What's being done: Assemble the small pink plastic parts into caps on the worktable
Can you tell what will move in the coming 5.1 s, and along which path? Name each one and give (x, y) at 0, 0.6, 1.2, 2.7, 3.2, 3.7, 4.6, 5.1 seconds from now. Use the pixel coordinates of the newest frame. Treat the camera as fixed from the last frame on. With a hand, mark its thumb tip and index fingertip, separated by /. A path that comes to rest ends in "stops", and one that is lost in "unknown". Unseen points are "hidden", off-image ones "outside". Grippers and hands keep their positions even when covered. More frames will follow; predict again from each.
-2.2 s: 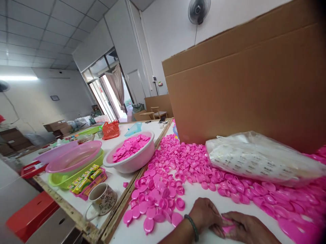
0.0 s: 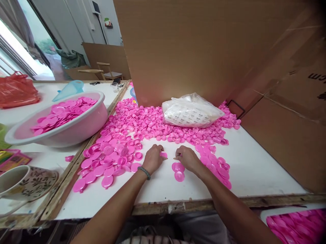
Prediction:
pink plastic disc: (164, 155) (162, 155) (160, 153) (165, 157) (167, 157) (148, 147) hidden hidden
pink plastic disc: (175, 167) (175, 167) (175, 167) (175, 167) (175, 167) (175, 167) (165, 150) (165, 144)
left hand: (166, 158)/(163, 153) (165, 157)/(161, 150) (164, 157)/(162, 149) (167, 155)/(161, 153) (169, 155)/(161, 154) (148, 144)/(143, 143) (167, 150)/(166, 151) (164, 155)/(162, 153)
right hand: (176, 157)/(179, 161) (170, 148)/(171, 152) (169, 155)/(165, 159) (164, 163)/(165, 155) (165, 164)/(165, 159) (169, 147)/(173, 145) (174, 146)/(175, 151) (174, 146)/(173, 150)

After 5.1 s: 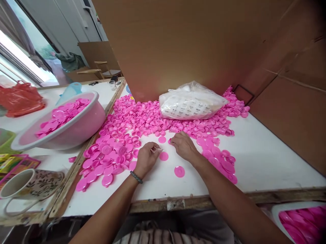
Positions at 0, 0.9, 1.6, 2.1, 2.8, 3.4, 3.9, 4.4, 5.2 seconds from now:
pink plastic disc: (162, 140) (161, 145) (156, 147) (156, 147) (161, 146) (162, 147) (162, 149) (164, 146) hidden
left hand: (161, 151)/(160, 149) (159, 142)/(160, 143) (158, 150)/(157, 138) (158, 151)/(156, 138) (161, 147)/(160, 145) (161, 147)/(156, 143) (163, 146)/(158, 142) (165, 146)/(159, 145) (162, 157)/(159, 151)
right hand: (172, 141)/(171, 145) (169, 140)/(170, 145) (165, 146)/(161, 151) (164, 146)/(161, 152) (163, 140)/(163, 143) (162, 149)/(159, 146) (163, 151)/(162, 147) (162, 152)/(163, 148) (173, 142)/(180, 146)

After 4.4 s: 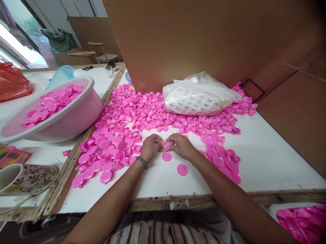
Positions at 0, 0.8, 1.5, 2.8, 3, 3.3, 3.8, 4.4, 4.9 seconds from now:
pink plastic disc: (167, 156) (167, 158) (161, 147) (165, 151) (165, 149) (166, 148) (166, 149) stops
left hand: (169, 144)/(162, 142) (165, 156)/(162, 149) (165, 150)/(161, 140) (169, 145)/(160, 145) (168, 145)/(160, 145) (169, 148)/(161, 146) (170, 150)/(161, 147) stops
right hand: (165, 150)/(166, 145) (177, 140)/(184, 144) (167, 142)/(165, 146) (166, 151)/(164, 149) (164, 152)/(163, 148) (164, 154)/(166, 148) (166, 155)/(164, 150) stops

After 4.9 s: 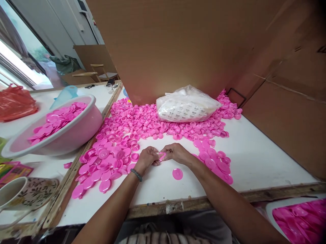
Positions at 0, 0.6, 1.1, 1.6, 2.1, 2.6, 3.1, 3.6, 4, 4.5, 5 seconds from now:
pink plastic disc: (177, 174) (179, 173) (164, 159) (161, 155) (163, 152) (160, 151) (158, 151) (160, 151) (163, 154) stops
left hand: (166, 153)/(159, 152) (177, 172)/(174, 165) (167, 162)/(165, 153) (161, 157)/(162, 151) (161, 157)/(160, 146) (161, 155)/(158, 144) (160, 156)/(159, 144) (163, 150)/(159, 151) (165, 150)/(157, 151) (165, 152)/(159, 152) (167, 155)/(159, 153)
right hand: (162, 159)/(161, 155) (175, 136)/(179, 137) (172, 135)/(178, 138) (170, 134)/(172, 136) (164, 138)/(166, 139) (165, 150)/(165, 155) (166, 151)/(163, 156) (160, 152)/(158, 150) (161, 157)/(162, 156) (164, 159)/(164, 155) (166, 159)/(163, 156)

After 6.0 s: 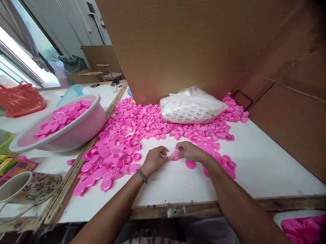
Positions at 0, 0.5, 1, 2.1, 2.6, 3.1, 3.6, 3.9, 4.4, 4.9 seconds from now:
pink plastic disc: (175, 155) (167, 151) (167, 151) (166, 150) (163, 155) (165, 156) (164, 156) (164, 159) hidden hidden
small pink plastic part: hidden (179, 137) (173, 142) hidden hidden hidden hidden hidden hidden hidden
left hand: (171, 156)/(168, 153) (169, 155)/(167, 151) (168, 154)/(166, 148) (168, 152)/(164, 147) (166, 151)/(159, 151) (165, 151)/(159, 151) (166, 155)/(159, 153) (166, 154)/(159, 153) (110, 130)/(112, 127) (114, 127)/(113, 128)
right hand: (175, 156)/(181, 155) (179, 141)/(179, 140) (172, 142)/(176, 146) (168, 147)/(168, 150) (164, 157)/(163, 155) (163, 159)/(166, 154) (162, 164)/(164, 157) (162, 162)/(163, 156) (163, 155)/(163, 150) (167, 149)/(166, 144)

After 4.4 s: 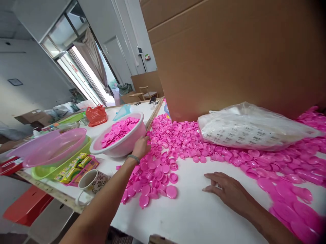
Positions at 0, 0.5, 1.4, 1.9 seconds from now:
left hand: (150, 145)/(151, 143) (154, 143)/(152, 144) (160, 218)/(160, 214) (155, 216)/(156, 217)
right hand: (206, 186)/(204, 177) (211, 178)/(208, 170) (220, 180)/(211, 167) (218, 177)/(213, 168)

